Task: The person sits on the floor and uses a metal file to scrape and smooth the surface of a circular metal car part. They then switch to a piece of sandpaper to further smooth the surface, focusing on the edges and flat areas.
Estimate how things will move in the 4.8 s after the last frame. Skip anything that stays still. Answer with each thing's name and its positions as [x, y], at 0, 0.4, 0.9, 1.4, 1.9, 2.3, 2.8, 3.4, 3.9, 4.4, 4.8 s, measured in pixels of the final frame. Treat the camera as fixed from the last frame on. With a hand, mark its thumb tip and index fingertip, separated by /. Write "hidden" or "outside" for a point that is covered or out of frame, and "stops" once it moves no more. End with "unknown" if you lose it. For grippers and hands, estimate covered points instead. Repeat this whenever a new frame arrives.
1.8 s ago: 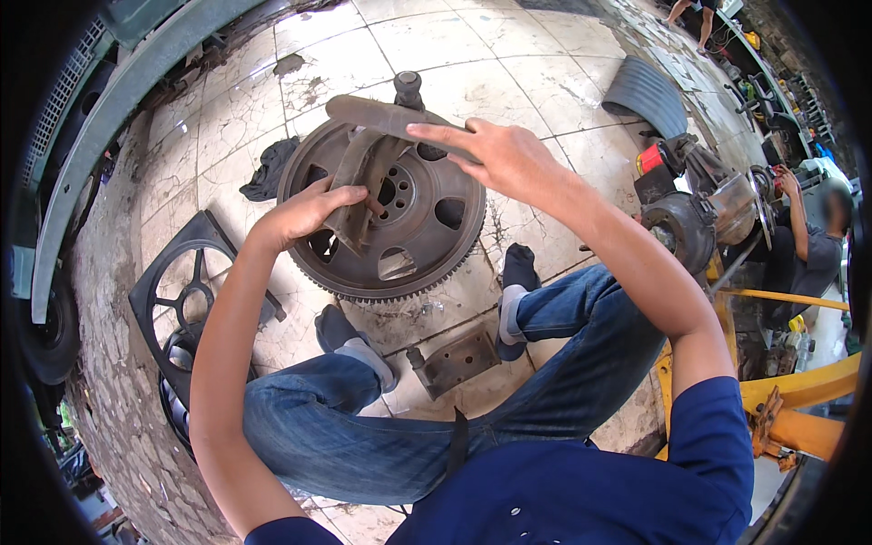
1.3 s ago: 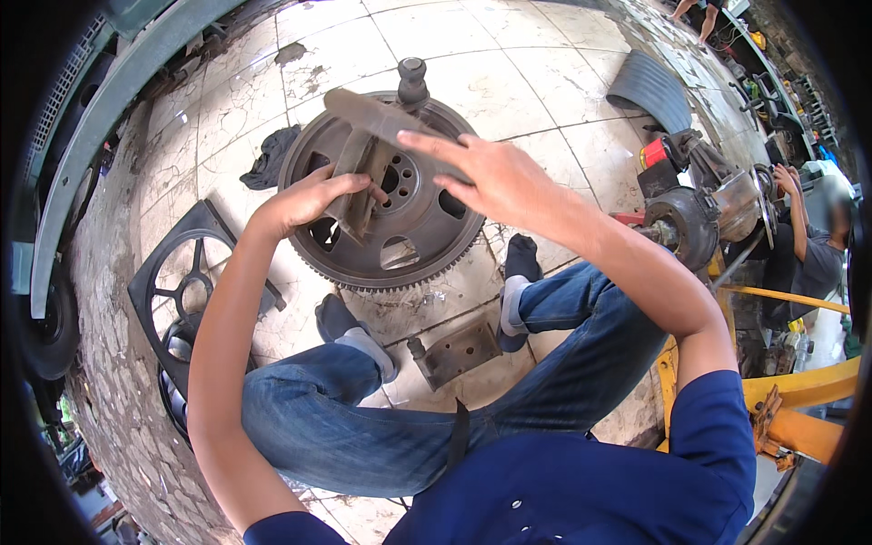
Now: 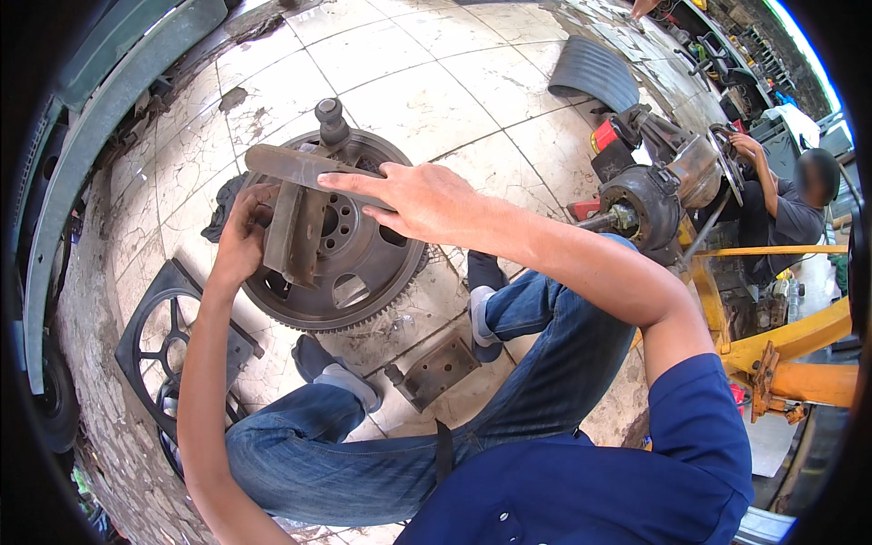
curved metal bracket with knobbed pin: [298, 221] [299, 220] [300, 222] [298, 224] [304, 218] [304, 211] [309, 210] [307, 203] [301, 218] [296, 220] [297, 212]
left hand: [257, 234]/[276, 190] [252, 230]/[267, 188] [253, 237]/[272, 203] [247, 232]/[264, 193] [256, 215]/[264, 178] [314, 224]/[306, 216] [311, 229]/[303, 215] [310, 229]/[307, 220] [302, 223]/[300, 222] [309, 220]/[299, 209] [304, 206]/[316, 226]
right hand: [372, 214]/[322, 178] [369, 218]/[321, 178] [368, 221]/[320, 179] [368, 219]/[322, 177] [375, 215]/[329, 174] [376, 206]/[331, 167] [356, 221]/[322, 179] [365, 211]/[326, 166] [358, 215]/[315, 175] [364, 220]/[318, 184] [366, 207]/[324, 172]

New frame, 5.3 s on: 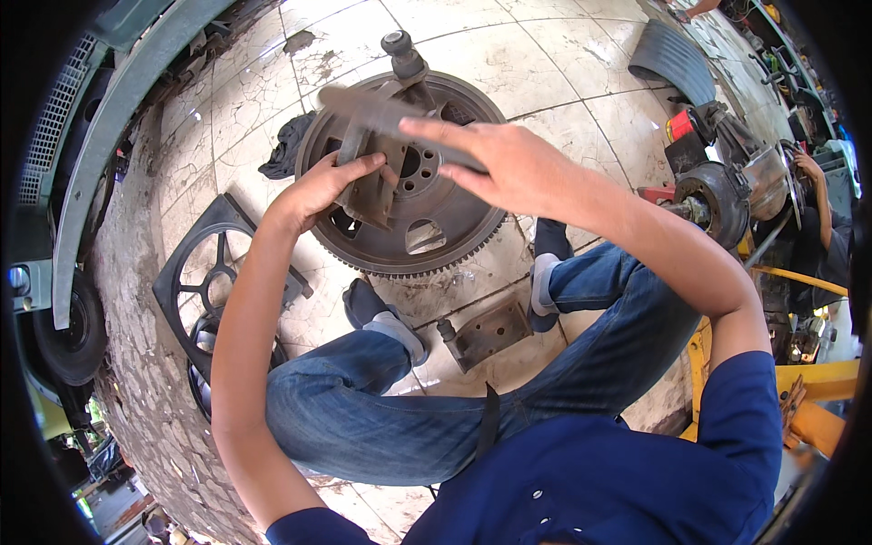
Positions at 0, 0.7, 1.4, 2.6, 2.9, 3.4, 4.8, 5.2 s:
wooden-handled wire brush: [401, 124] [410, 103] [417, 87] [404, 111] [417, 89] [414, 104] [418, 74] [399, 103]
curved metal bracket with knobbed pin: [369, 153] [386, 148] [385, 141] [382, 148] [387, 137] [389, 146] [394, 134] [392, 143]
left hand: [384, 150]/[388, 163] [394, 163]/[401, 175] [388, 165]/[396, 173] [387, 170]/[394, 179] [393, 164]/[399, 181] [400, 170]/[403, 184] [403, 162]/[407, 156] [401, 162]/[406, 171]
right hand: [448, 160]/[404, 117] [449, 149]/[416, 97] [454, 148]/[412, 99] [451, 163]/[411, 112] [449, 151]/[413, 97] [469, 150]/[428, 100] [452, 126]/[417, 77] [443, 132]/[407, 87]

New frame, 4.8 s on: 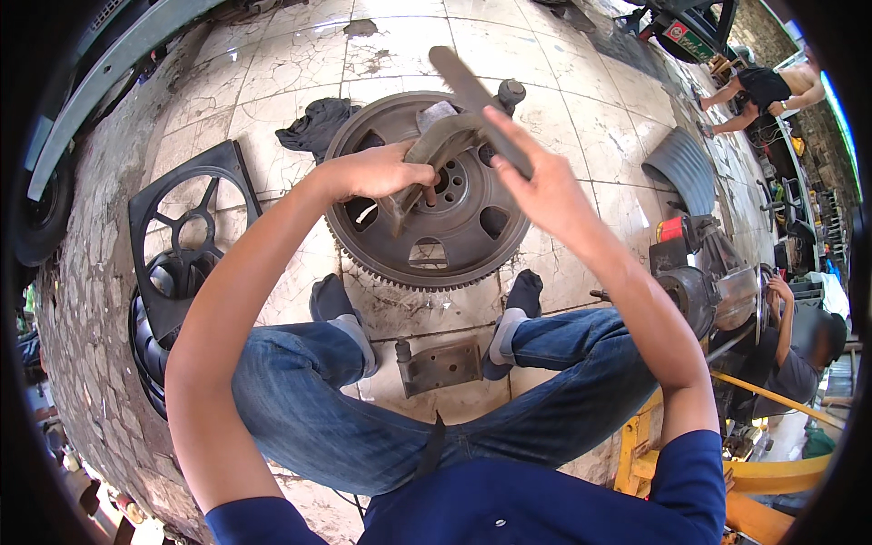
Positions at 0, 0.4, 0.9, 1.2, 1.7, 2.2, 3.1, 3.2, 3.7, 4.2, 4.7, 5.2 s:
wooden-handled wire brush: [484, 109] [456, 127] [477, 111] [482, 108] [475, 123] [476, 122] [488, 122] [479, 121] [490, 129] [456, 136] [475, 122] [496, 111]
left hand: [435, 181]/[434, 177] [432, 181]/[430, 190] [432, 176]/[431, 192] [430, 180]/[427, 194] [427, 182]/[425, 187] [422, 185]/[421, 197] stops
right hand: [493, 166]/[482, 112] [483, 168]/[470, 117] [483, 173]/[473, 119] [492, 173]/[481, 119] [500, 181]/[481, 130] [496, 177]/[476, 128] [508, 191]/[490, 131] [503, 189]/[486, 128] [506, 188]/[491, 129] [478, 187]/[464, 133] [478, 184]/[469, 125] [489, 180]/[478, 121]

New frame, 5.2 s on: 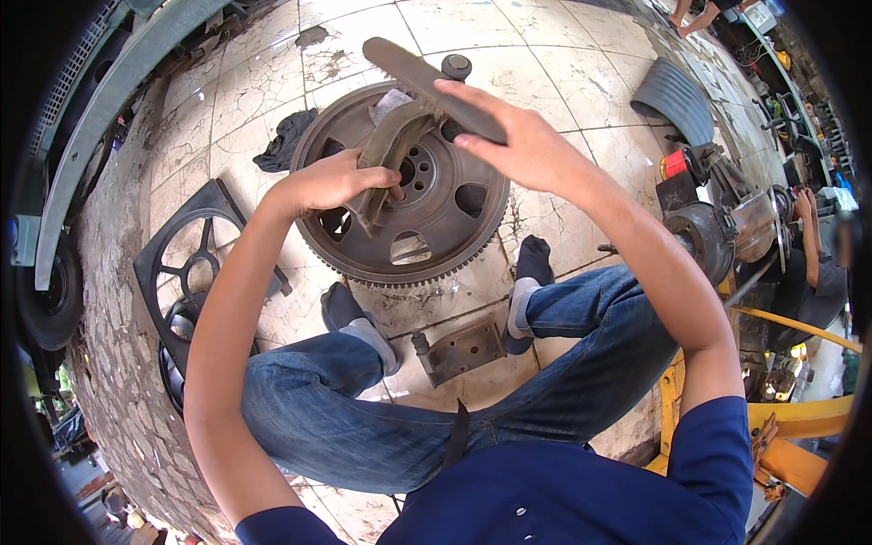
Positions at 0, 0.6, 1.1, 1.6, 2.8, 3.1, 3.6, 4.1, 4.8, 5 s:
wooden-handled wire brush: [436, 87] [429, 109] [440, 104] [404, 127] [425, 101] [432, 89] [401, 131] [427, 100] [483, 129] [490, 134]
curved metal bracket with knobbed pin: [390, 147] [383, 148] [385, 149] [372, 158] [383, 147] [389, 145] [378, 164] [382, 147] [415, 159] [421, 177]
left hand: [396, 180]/[394, 194] [385, 175]/[389, 195] [384, 181]/[386, 195] [380, 175]/[387, 191] [391, 175]/[392, 171] [399, 178]/[393, 174] [393, 176]/[393, 177] [382, 169]/[383, 168] [408, 195]/[397, 162] [408, 216]/[392, 188]
right hand: [447, 161]/[420, 103] [462, 179]/[429, 122] [461, 176]/[435, 118] [445, 187]/[412, 131] [451, 168]/[423, 115] [455, 163]/[427, 112] [437, 171]/[410, 122] [455, 152]/[426, 103] [518, 169]/[489, 128] [529, 166]/[498, 126]

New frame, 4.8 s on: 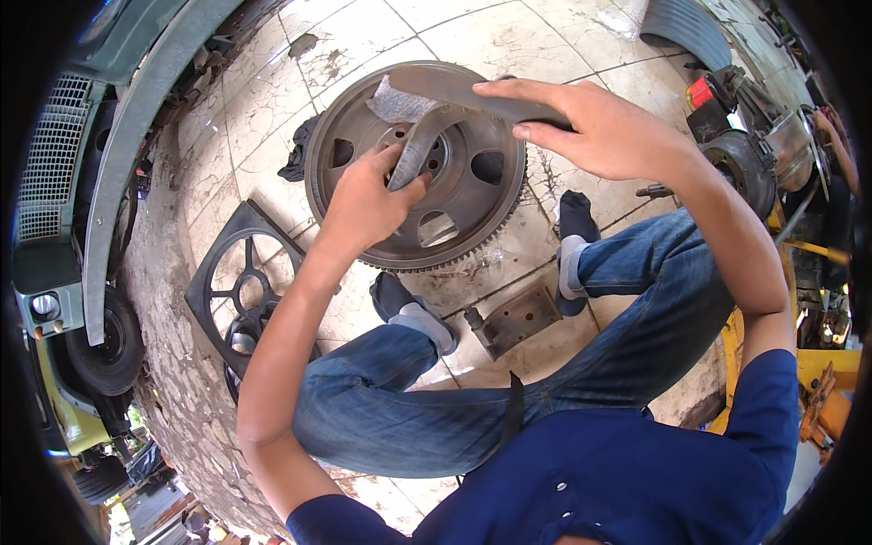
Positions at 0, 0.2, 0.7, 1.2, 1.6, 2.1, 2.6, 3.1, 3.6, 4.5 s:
wooden-handled wire brush: [477, 94] [486, 97] [474, 131] [460, 123] [485, 97] [508, 78] [491, 70] [530, 81] [549, 148] [549, 148]
curved metal bracket with knobbed pin: [422, 139] [434, 155] [424, 160] [418, 163] [428, 154] stops
piece of sandpaper: [398, 104] [398, 104] [398, 104] [398, 104] [398, 104] [398, 104] [406, 97] [406, 90] [452, 84] [446, 118]
left hand: [422, 177]/[405, 147] [429, 196]/[407, 172] [415, 177]/[389, 168] [390, 167]/[374, 150] [371, 163]/[372, 153] [367, 162]/[371, 150] [386, 127]/[394, 111] [376, 98]/[372, 91] [404, 80]/[413, 73] [385, 158]/[386, 146]
right hand: [522, 127]/[481, 92] [531, 121]/[491, 88] [513, 142]/[483, 112] [492, 134]/[462, 100] [506, 128]/[478, 95] [533, 109]/[504, 64] [519, 89]/[504, 44] [538, 83]/[533, 54] [472, 96]/[443, 67] [454, 166]/[455, 126]

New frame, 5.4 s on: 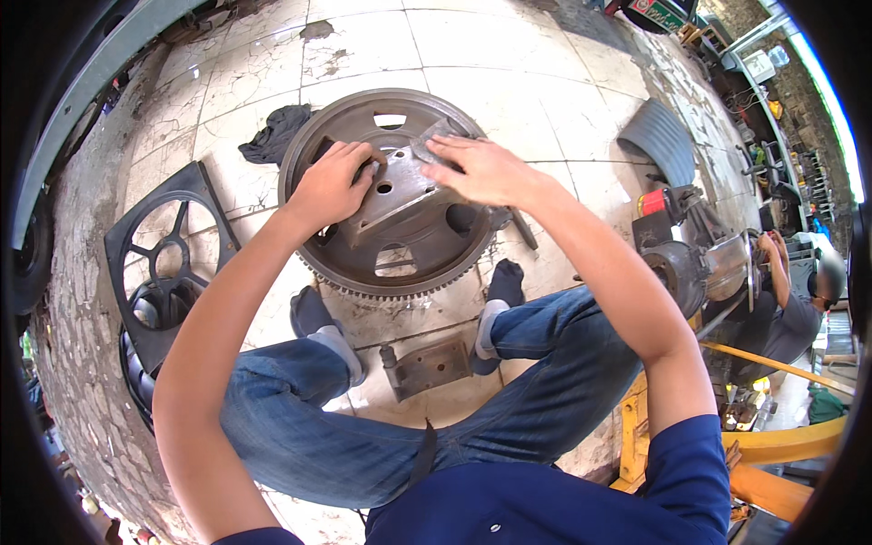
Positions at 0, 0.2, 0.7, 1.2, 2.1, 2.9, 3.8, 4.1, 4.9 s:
curved metal bracket with knobbed pin: [406, 188] [409, 187] [407, 201] [405, 205] [416, 189] [413, 187] [418, 198] [426, 196] [433, 190]
piece of sandpaper: [436, 144] [433, 146] [417, 169] [413, 157] [437, 155] [431, 143] [451, 159] [460, 163] [471, 167]
left hand: [371, 171]/[376, 161] [373, 169]/[380, 161] [379, 177]/[404, 156] [364, 188]/[409, 171] [373, 170]/[430, 169] [382, 166]/[435, 163] [393, 182]/[433, 174] [426, 179]/[442, 171] [471, 216]/[463, 186]
right hand: [418, 175]/[430, 146] [415, 175]/[425, 150] [416, 151]/[427, 171] [492, 182]/[489, 168] [479, 222]/[475, 181] [479, 221]/[477, 179] [481, 227]/[480, 183] [486, 225]/[489, 176] [482, 240]/[492, 193]

